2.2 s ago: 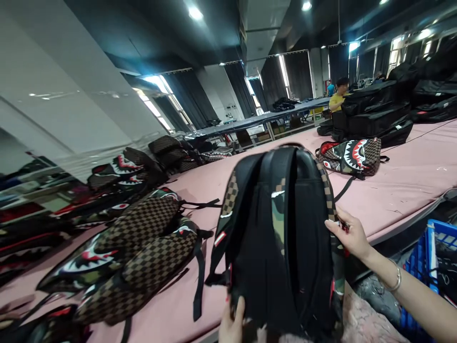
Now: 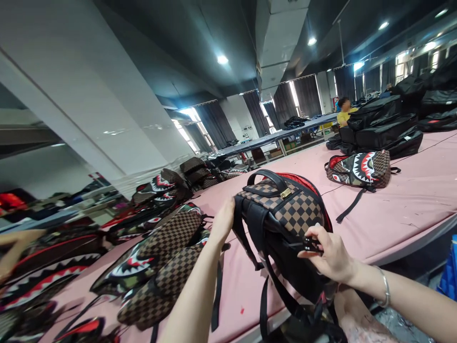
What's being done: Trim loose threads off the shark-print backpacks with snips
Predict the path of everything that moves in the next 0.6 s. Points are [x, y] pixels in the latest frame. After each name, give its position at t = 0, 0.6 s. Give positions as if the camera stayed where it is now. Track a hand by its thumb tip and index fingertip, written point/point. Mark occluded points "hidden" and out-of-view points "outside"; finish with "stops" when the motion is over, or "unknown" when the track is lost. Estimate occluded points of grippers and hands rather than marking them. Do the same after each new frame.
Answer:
checkered shark-print backpack: [286, 233] [275, 236]
small thread snips: [311, 245] [320, 189]
left hand: [231, 195]/[239, 198] [286, 254]/[295, 240]
right hand: [301, 254]/[304, 236] [310, 193]/[315, 187]

